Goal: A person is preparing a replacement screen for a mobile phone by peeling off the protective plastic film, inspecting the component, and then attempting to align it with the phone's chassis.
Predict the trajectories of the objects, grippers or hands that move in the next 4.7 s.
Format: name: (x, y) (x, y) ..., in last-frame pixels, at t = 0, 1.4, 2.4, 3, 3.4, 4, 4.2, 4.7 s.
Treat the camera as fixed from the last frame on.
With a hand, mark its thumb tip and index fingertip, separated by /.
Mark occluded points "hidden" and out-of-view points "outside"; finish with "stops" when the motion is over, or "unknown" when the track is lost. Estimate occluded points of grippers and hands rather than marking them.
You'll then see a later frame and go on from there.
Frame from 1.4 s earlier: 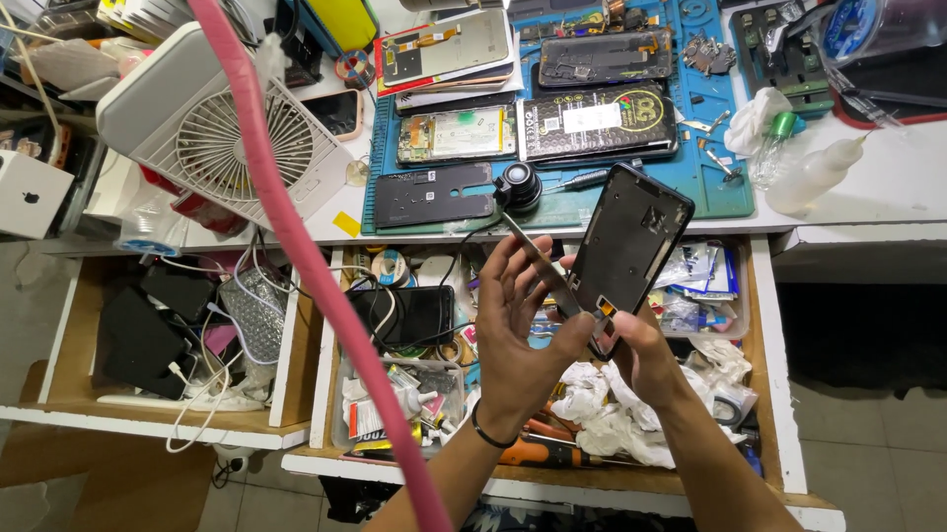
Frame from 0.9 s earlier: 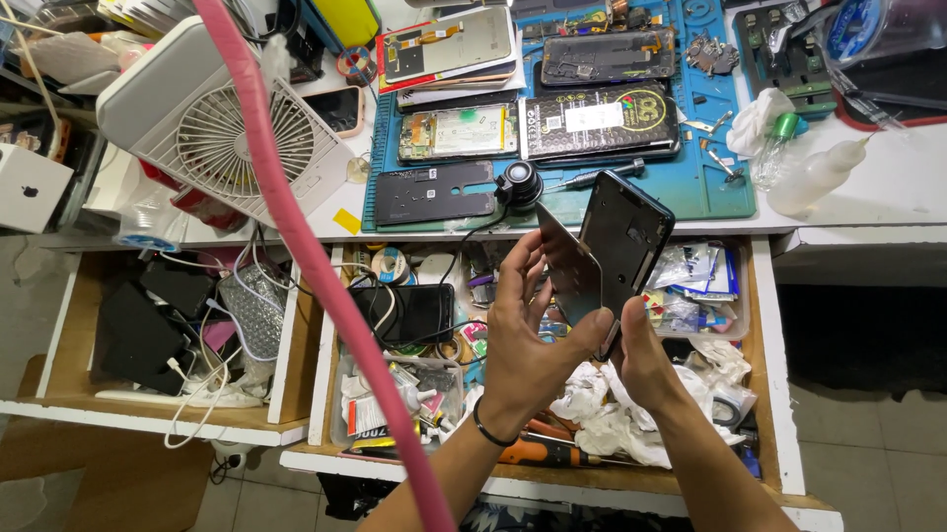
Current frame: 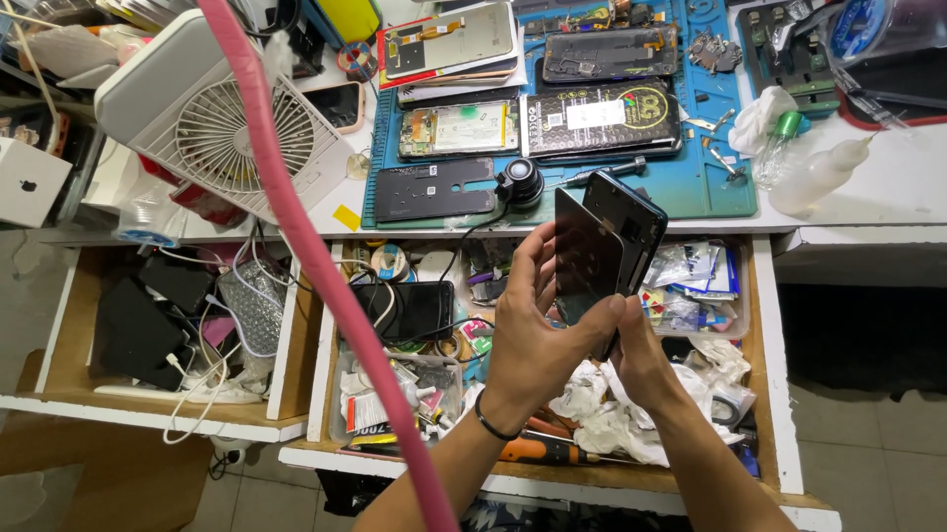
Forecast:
black replacement phone screen: (587, 263) (588, 275) (588, 281) (586, 280) (575, 283) (596, 285) (602, 291) (612, 296)
dark blue phone chassis: (627, 244) (602, 263) (599, 271) (597, 268) (599, 265) (598, 285) (603, 291) (612, 296)
left hand: (628, 307)/(555, 221) (623, 331)/(553, 232) (617, 326)/(546, 240) (618, 325)/(547, 242) (610, 324)/(539, 244) (575, 286)/(542, 234) (558, 275)/(552, 238) (591, 296)/(569, 244)
right hand: (636, 289)/(602, 351) (575, 337)/(565, 297) (598, 317)/(586, 291) (600, 313)/(588, 291) (586, 321)/(567, 293) (591, 332)/(571, 319) (626, 332)/(559, 310) (651, 311)/(570, 299)

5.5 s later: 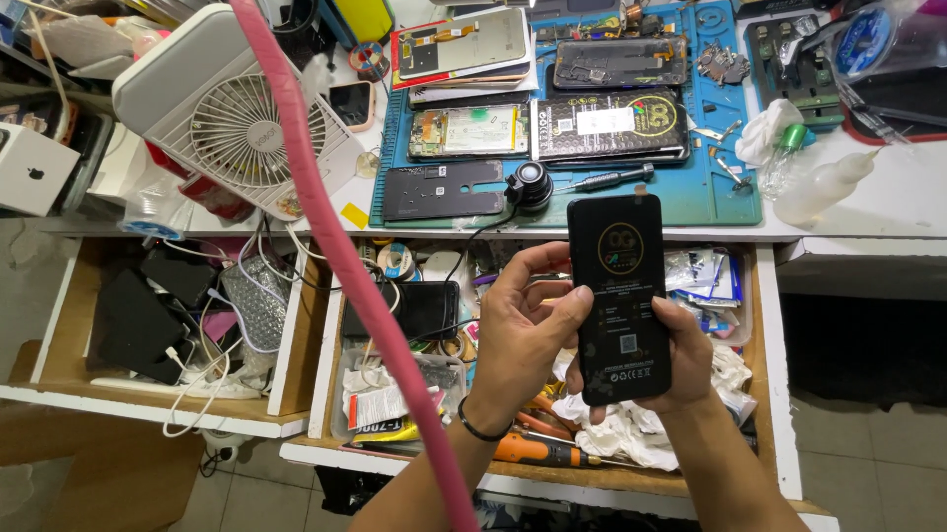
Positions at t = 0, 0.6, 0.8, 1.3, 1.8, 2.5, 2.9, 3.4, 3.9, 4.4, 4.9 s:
black replacement phone screen: (620, 299) (584, 281) (583, 281) (550, 268) (552, 285) (564, 293) (588, 301) (593, 296) (599, 293) (589, 304) (596, 307)
dark blue phone chassis: (620, 299) (596, 278) (598, 279) (616, 274) (612, 282) (633, 271) (618, 277) (598, 286) (605, 288) (589, 304) (597, 307)
left hand: (596, 298)/(575, 250) (616, 331)/(560, 234) (610, 344)/(554, 229) (595, 346)/(522, 232) (593, 357)/(527, 242) (597, 362)/(532, 264) (597, 366)/(545, 271) (600, 363)/(547, 272) (609, 359)/(574, 279) (546, 315)/(524, 260) (575, 325)/(557, 274)
right hand: (660, 295)/(585, 297) (622, 301)/(561, 282) (615, 323)/(576, 295) (623, 330)/(577, 281) (616, 341)/(582, 290) (654, 323)/(574, 271) (644, 334)/(571, 282) (619, 310)/(567, 275) (615, 339)/(563, 296) (621, 313)/(561, 308) (635, 295)/(575, 299)

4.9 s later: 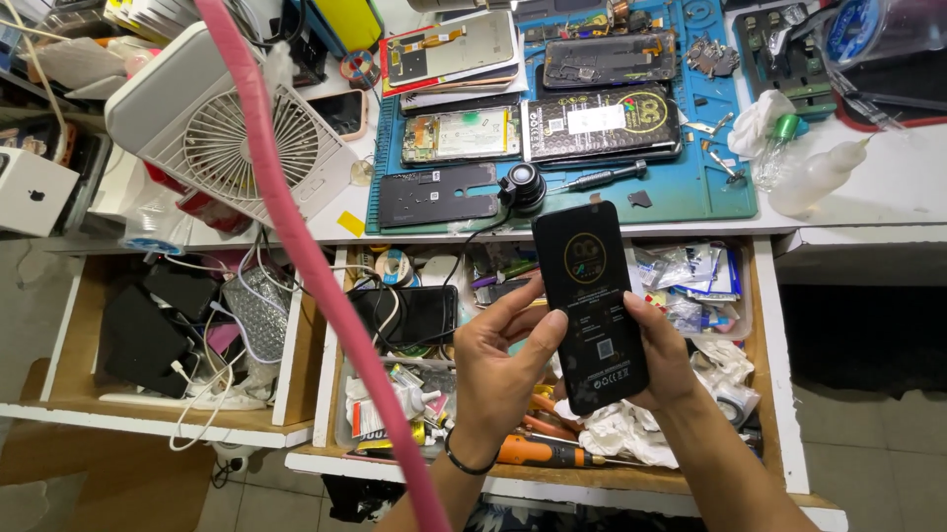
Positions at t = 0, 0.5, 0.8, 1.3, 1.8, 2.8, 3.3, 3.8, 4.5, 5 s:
black replacement phone screen: (589, 304) (537, 328) (539, 330) (554, 308) (560, 267) (538, 272) (534, 283) (506, 314) (481, 360) (562, 291)
dark blue phone chassis: (590, 304) (540, 327) (542, 328) (555, 307) (569, 263) (556, 266) (556, 272) (606, 266) hidden hidden
left hand: (568, 324)/(549, 273) (537, 255)/(547, 241) (546, 254)/(547, 241) (513, 243)/(463, 186) (595, 316)/(533, 242) (565, 331)/(521, 249) (567, 340)/(516, 254) (561, 368)/(482, 269) (528, 398)/(466, 304) (591, 344)/(526, 247)
right hand: (629, 292)/(568, 297) (564, 348)/(528, 316) (557, 357)/(526, 314) (570, 325)/(545, 284) (573, 331)/(562, 281) (562, 340)/(538, 287) (562, 346)/(535, 298) (605, 319)/(580, 277) unknown

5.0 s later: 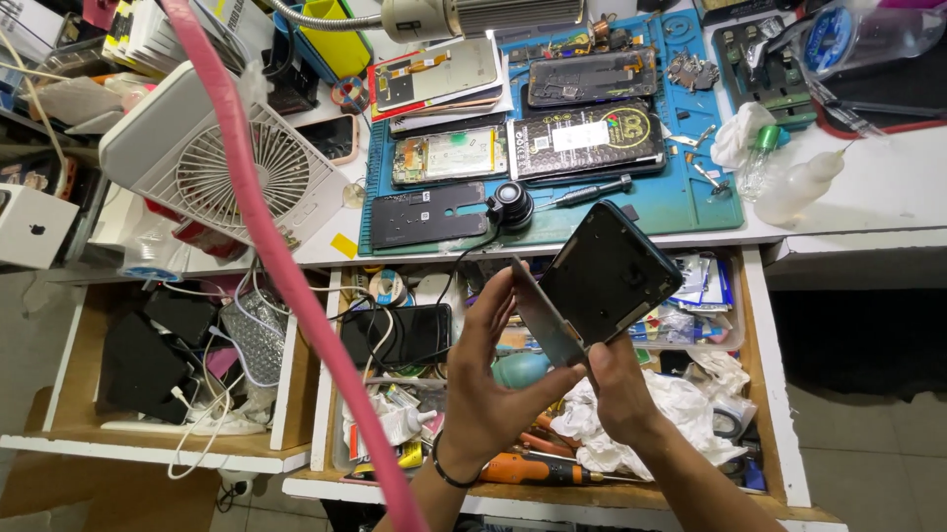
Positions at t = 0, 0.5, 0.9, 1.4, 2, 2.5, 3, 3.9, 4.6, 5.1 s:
black replacement phone screen: (545, 315) (563, 306) (565, 303) (558, 304) (535, 345) (526, 368) (517, 368) (561, 312) (604, 283) (605, 282)
dark blue phone chassis: hidden hidden hidden hidden (536, 341) (528, 361) (520, 365) (561, 312) (604, 284) (605, 283)
left hand: (575, 367)/(508, 272) (585, 362)/(521, 262) (585, 364)/(524, 264) (585, 361)/(520, 268) (484, 278)/(476, 224) (488, 343)/(479, 311) (511, 330)/(513, 297) (493, 279)/(486, 239) (553, 332)/(550, 285) (547, 331)/(547, 283)

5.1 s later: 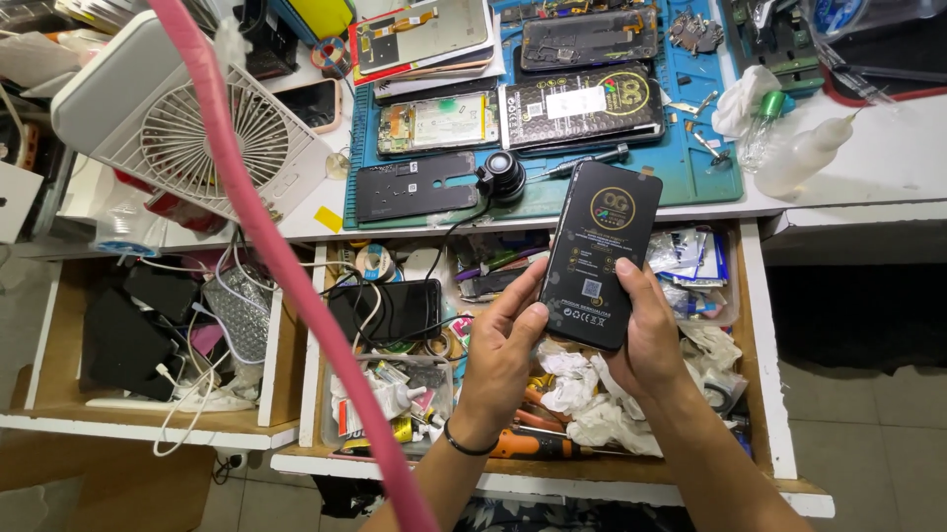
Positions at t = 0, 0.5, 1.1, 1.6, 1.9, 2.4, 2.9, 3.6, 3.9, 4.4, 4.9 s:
black replacement phone screen: (601, 254) (593, 257) (532, 308) (527, 311) (571, 290) (608, 257) (612, 257) (598, 260) (590, 262) (616, 268) (613, 272)
dark blue phone chassis: (601, 256) (593, 257) (534, 305) (529, 307) (571, 290) (604, 257) (606, 257) (598, 261) (589, 264) (616, 271) (612, 275)
left hand: (540, 305)/(540, 256) (528, 298)/(527, 248) (486, 244)/(477, 182) (493, 267)/(460, 179) (507, 282)/(491, 216) (579, 351)/(569, 292) (590, 343)/(576, 295) (554, 336)/(578, 316) (553, 332)/(579, 317) (580, 332)/(586, 311) (580, 332)/(589, 327)
right hand: (621, 261)/(599, 240) (614, 267)/(593, 250) (551, 336)/(531, 291) (543, 344)/(535, 328) (595, 300)/(567, 281) (631, 264)/(581, 240) (636, 265)/(585, 240) (619, 272)/(603, 249) (613, 280)/(594, 252) (643, 273)/(590, 252) (647, 260)/(587, 266)

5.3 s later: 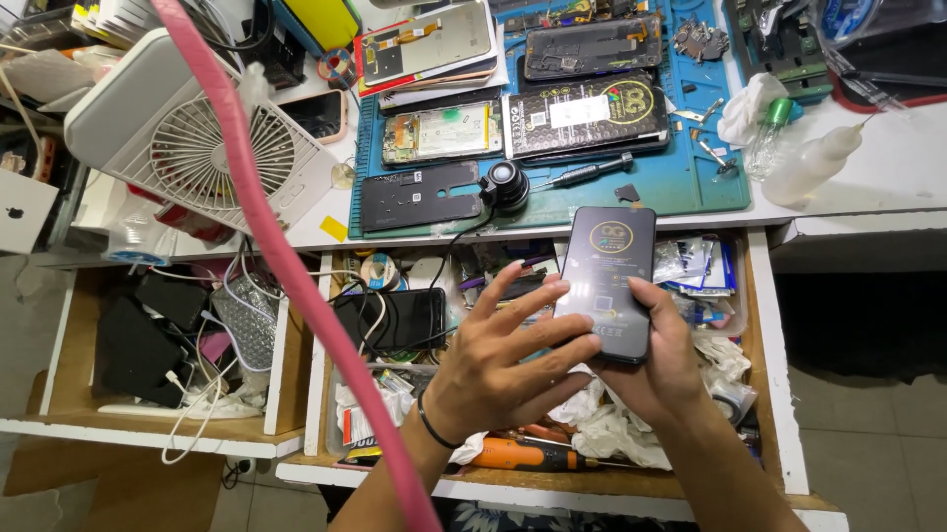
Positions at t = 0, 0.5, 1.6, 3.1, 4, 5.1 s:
black replacement phone screen: (605, 282) (603, 280) (604, 283) (538, 273) (525, 295) (500, 269)
dark blue phone chassis: (605, 285) (603, 283) (603, 287) (549, 274) (531, 294) (578, 264)
left hand: (593, 368)/(600, 349) (583, 366)/(611, 353) (582, 357)/(604, 349) (568, 328)/(526, 240) (536, 329)/(514, 260) (515, 287)/(485, 217)
right hand: (646, 266)/(571, 272) (635, 267)/(562, 268) (633, 275)/(564, 264) (563, 341)/(559, 264) (534, 371)/(539, 267) (579, 327)/(574, 239)

